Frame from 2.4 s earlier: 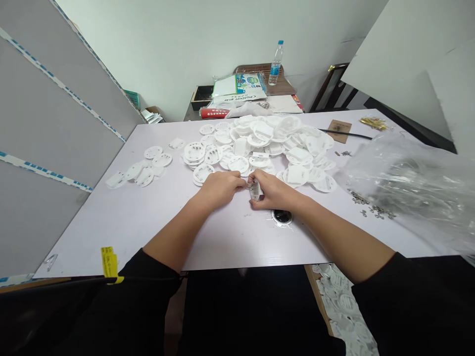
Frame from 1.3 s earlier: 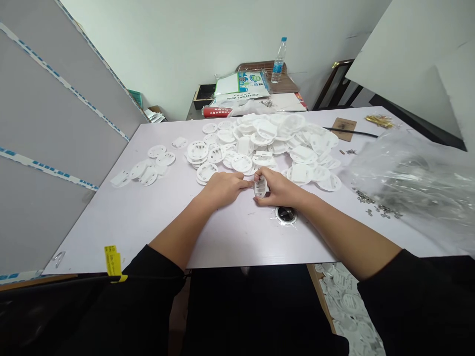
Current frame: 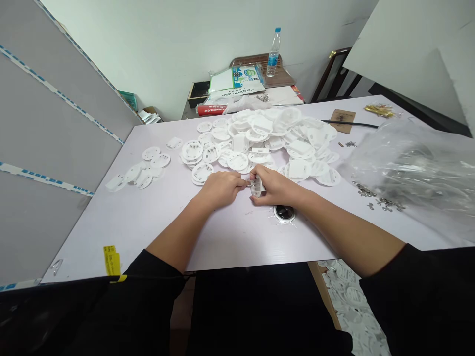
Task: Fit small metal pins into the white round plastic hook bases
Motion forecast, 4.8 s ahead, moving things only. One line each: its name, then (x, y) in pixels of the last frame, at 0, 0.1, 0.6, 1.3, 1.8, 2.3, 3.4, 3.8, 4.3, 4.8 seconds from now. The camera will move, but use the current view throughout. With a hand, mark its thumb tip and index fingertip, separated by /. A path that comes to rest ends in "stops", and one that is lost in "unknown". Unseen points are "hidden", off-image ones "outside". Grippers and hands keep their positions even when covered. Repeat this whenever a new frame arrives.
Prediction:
white round plastic hook base: (256, 186) (256, 187) (259, 178) (255, 170) (253, 177) (263, 166) (263, 165) (263, 165) (263, 166) (260, 167)
thin metal pin-pushing tool: (247, 183) (247, 184) (241, 178) (239, 169) (229, 169) (218, 173) (219, 175) (213, 176) (219, 179) (214, 175)
left hand: (242, 186)/(249, 187) (242, 186)/(249, 188) (245, 182)/(251, 175) (250, 182)/(243, 177) (247, 184)/(237, 181) (223, 175)/(226, 174) (213, 184)/(213, 186) (210, 183)/(212, 186) (213, 186)/(213, 188) (214, 180)/(216, 182)
right hand: (255, 199)/(253, 182) (254, 199)/(253, 182) (251, 191)/(255, 172) (260, 165)/(255, 182) (253, 172)/(252, 185) (257, 166)/(254, 162) (255, 168)/(255, 162) (255, 168)/(255, 163) (254, 169)/(255, 163) (253, 172)/(253, 164)

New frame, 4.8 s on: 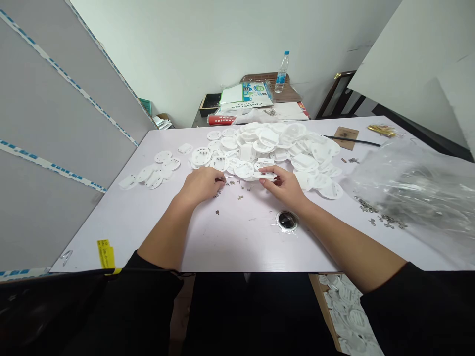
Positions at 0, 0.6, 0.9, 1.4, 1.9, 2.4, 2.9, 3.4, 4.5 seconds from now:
white round plastic hook base: (266, 176) (266, 176) (265, 177) (256, 184) (256, 187) (254, 189) (254, 189) (256, 188) (261, 191)
thin metal pin-pushing tool: (221, 180) (226, 184) (229, 183) (240, 175) (242, 179) (242, 179) (243, 178) (244, 178) (247, 184)
left hand: (221, 185)/(222, 188) (215, 192)/(218, 194) (224, 187)/(223, 190) (247, 180)/(242, 183) (251, 183)/(244, 189) (251, 183)/(244, 188) (251, 181)/(243, 187) (256, 179)/(245, 186) (242, 185)/(249, 186)
right hand: (259, 180)/(259, 173) (259, 180)/(259, 173) (258, 181)/(259, 173) (259, 193)/(252, 178) (259, 194)/(252, 178) (259, 193)/(251, 181) (258, 192)/(252, 180) (259, 192)/(253, 180) (265, 198)/(258, 188)

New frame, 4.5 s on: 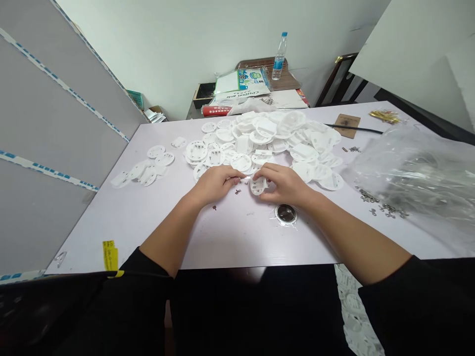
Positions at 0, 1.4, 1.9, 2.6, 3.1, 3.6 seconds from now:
white round plastic hook base: (258, 185) (258, 189) (257, 188) (262, 176) (259, 175) (257, 176)
thin metal pin-pushing tool: (243, 178) (248, 188) (249, 188) (243, 179) (241, 179) (237, 185)
left hand: (238, 179)/(246, 180) (244, 191)/(251, 193) (243, 190)/(249, 193) (249, 184)/(255, 177) (253, 185)/(247, 181) (249, 184)/(244, 182)
right hand: (262, 192)/(255, 182) (262, 197)/(261, 191) (262, 198)/(260, 191) (262, 184)/(266, 176) (255, 178)/(258, 177) (252, 179)/(253, 182)

